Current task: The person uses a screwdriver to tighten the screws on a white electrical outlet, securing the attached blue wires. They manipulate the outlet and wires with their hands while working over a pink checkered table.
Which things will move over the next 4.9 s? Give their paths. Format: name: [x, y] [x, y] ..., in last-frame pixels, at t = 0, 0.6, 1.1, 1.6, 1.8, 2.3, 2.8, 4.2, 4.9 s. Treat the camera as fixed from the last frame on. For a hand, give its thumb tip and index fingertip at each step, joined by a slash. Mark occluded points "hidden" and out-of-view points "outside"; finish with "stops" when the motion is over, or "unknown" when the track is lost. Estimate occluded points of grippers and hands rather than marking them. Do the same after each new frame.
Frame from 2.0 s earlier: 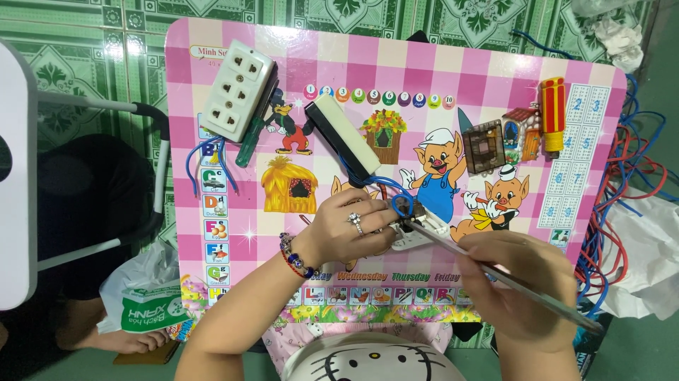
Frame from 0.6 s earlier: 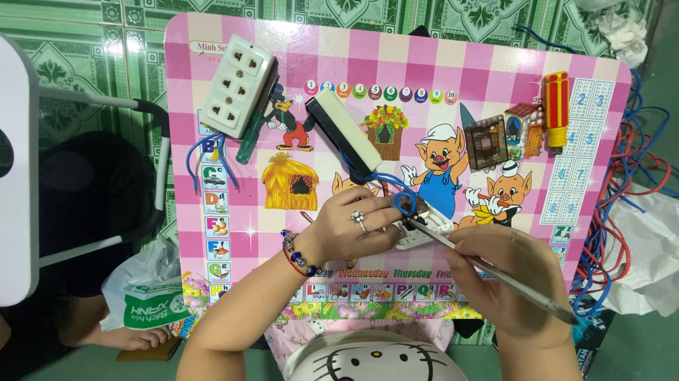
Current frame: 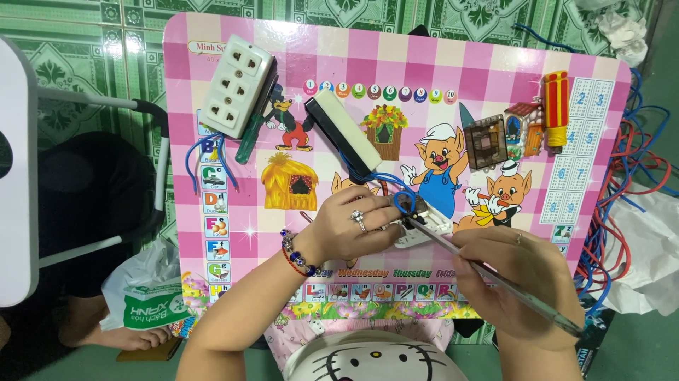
long metal screwdriver shaft: [494, 276] [614, 280] [615, 286] [634, 294] [626, 294] [614, 255] [580, 232] [511, 283] [525, 294]
white outlet faceplate with blue wires: [418, 223] [410, 212] hidden hidden hidden [397, 197] [435, 234] [421, 222] [422, 224]
black and cream outlet back box: [343, 134] [349, 139] [357, 134] [345, 114] [341, 108] [333, 113] [383, 124] [351, 127] [351, 127]
left hand: [404, 226]/[393, 229] [392, 211]/[384, 175] [382, 225]/[384, 225] [369, 208]/[368, 209] [356, 195]/[367, 201] [388, 221]/[406, 166] [426, 247]/[427, 235] [409, 230]/[398, 234] [409, 231]/[401, 235]
right hand: [457, 257]/[460, 256] outside/[622, 287] [650, 311]/[612, 307] [646, 312]/[646, 298] [630, 306]/[646, 298] [664, 321]/[623, 272] [586, 235]/[561, 224] [466, 269]/[478, 255] [480, 284]/[493, 263]

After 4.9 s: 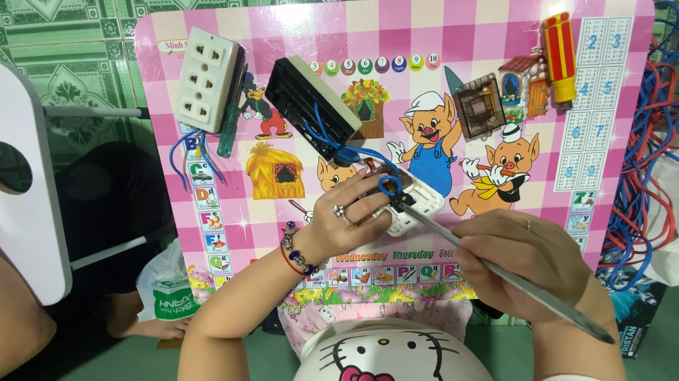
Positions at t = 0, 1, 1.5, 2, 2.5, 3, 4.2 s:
right hand: [458, 264]/[469, 241] [434, 258]/[455, 238] [446, 263]/[454, 239] [457, 299]/[481, 283] [486, 277]/[488, 264] [485, 280]/[500, 268] [496, 272]/[524, 262]

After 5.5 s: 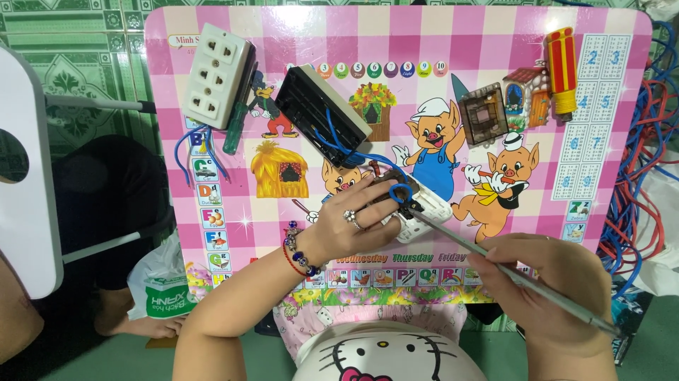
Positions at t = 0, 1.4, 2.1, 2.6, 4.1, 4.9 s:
long metal screwdriver shaft: [513, 273] [509, 265] [514, 268] [509, 281] [518, 262] [591, 288]
black and cream outlet back box: [323, 113] [323, 113] [323, 113] [323, 113] [323, 113] [319, 95]
left hand: [405, 222]/[390, 224] [403, 220]/[390, 225] [404, 220]/[390, 225] [404, 219]/[390, 225] [406, 225]/[392, 228] [379, 228]/[380, 211]
right hand: [475, 257]/[486, 256] [464, 257]/[481, 244] [467, 249]/[474, 240] [473, 257]/[470, 257] [466, 245]/[458, 243] [630, 297]/[622, 283]

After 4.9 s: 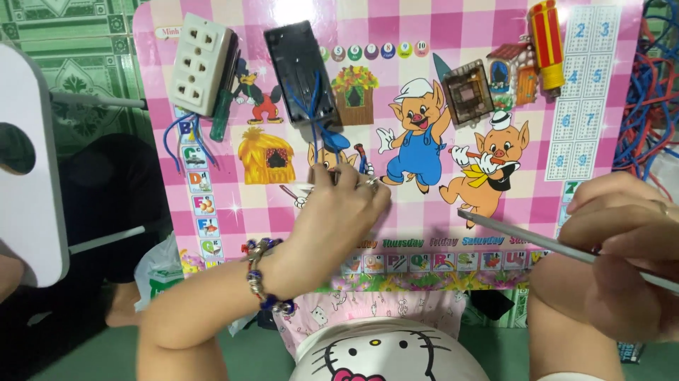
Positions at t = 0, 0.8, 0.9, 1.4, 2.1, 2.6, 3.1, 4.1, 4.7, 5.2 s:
long metal screwdriver shaft: [573, 252] [625, 280] [621, 277] [612, 257] [560, 244] [512, 231] [501, 238] [497, 242] [484, 248] [492, 245]
white outlet faceplate with blue wires: hidden [347, 168] [344, 169] [332, 158] [420, 189] [416, 184] stops
black and cream outlet back box: [300, 74] [290, 63] [288, 60] [269, 58] [339, 81] [328, 89] stops
left hand: [365, 207]/[366, 190] [373, 150]/[375, 145] [368, 146]/[373, 147] [348, 144]/[363, 116] [400, 200]/[392, 205] [396, 195]/[392, 199] stops
right hand: [613, 259]/[603, 244] [628, 283]/[624, 257] [636, 283]/[631, 260] [569, 280]/[670, 276] [504, 236]/[501, 214] [463, 217]/[464, 211] [453, 229]/[463, 220] [455, 229]/[459, 220] [445, 230]/[454, 221] [449, 223]/[447, 212]

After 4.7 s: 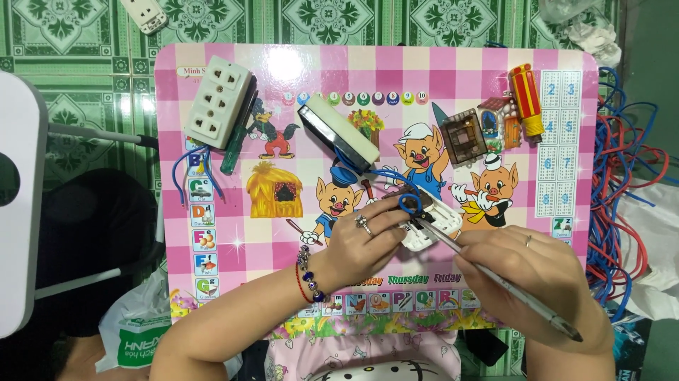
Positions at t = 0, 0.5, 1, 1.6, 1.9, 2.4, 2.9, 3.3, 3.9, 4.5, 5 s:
long metal screwdriver shaft: [499, 278] [503, 276] [497, 284] [512, 278] [514, 279] [513, 272] [511, 279] [512, 278] [512, 281] [514, 274] [512, 282]
right hand: [459, 263]/[467, 253] [460, 256]/[456, 245] [454, 260]/[443, 247] [492, 283]/[503, 266] [501, 275]/[490, 266] [493, 269]/[512, 261] [489, 281]/[513, 264] [494, 277]/[507, 266] [485, 276]/[502, 271] [491, 270]/[506, 266] [486, 278]/[497, 266]

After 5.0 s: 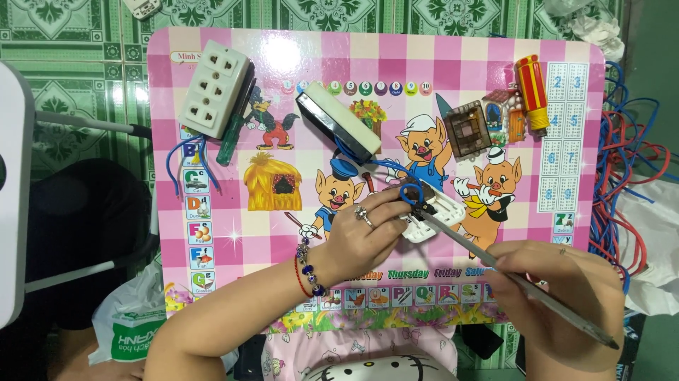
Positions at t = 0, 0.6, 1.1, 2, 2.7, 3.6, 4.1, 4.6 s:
right hand: [491, 274]/[503, 262] [487, 284]/[493, 268] [483, 263]/[483, 255] [464, 259]/[478, 256] [474, 258]/[473, 249] [462, 249]/[462, 246] [470, 247]/[465, 247] [466, 248]/[471, 250]

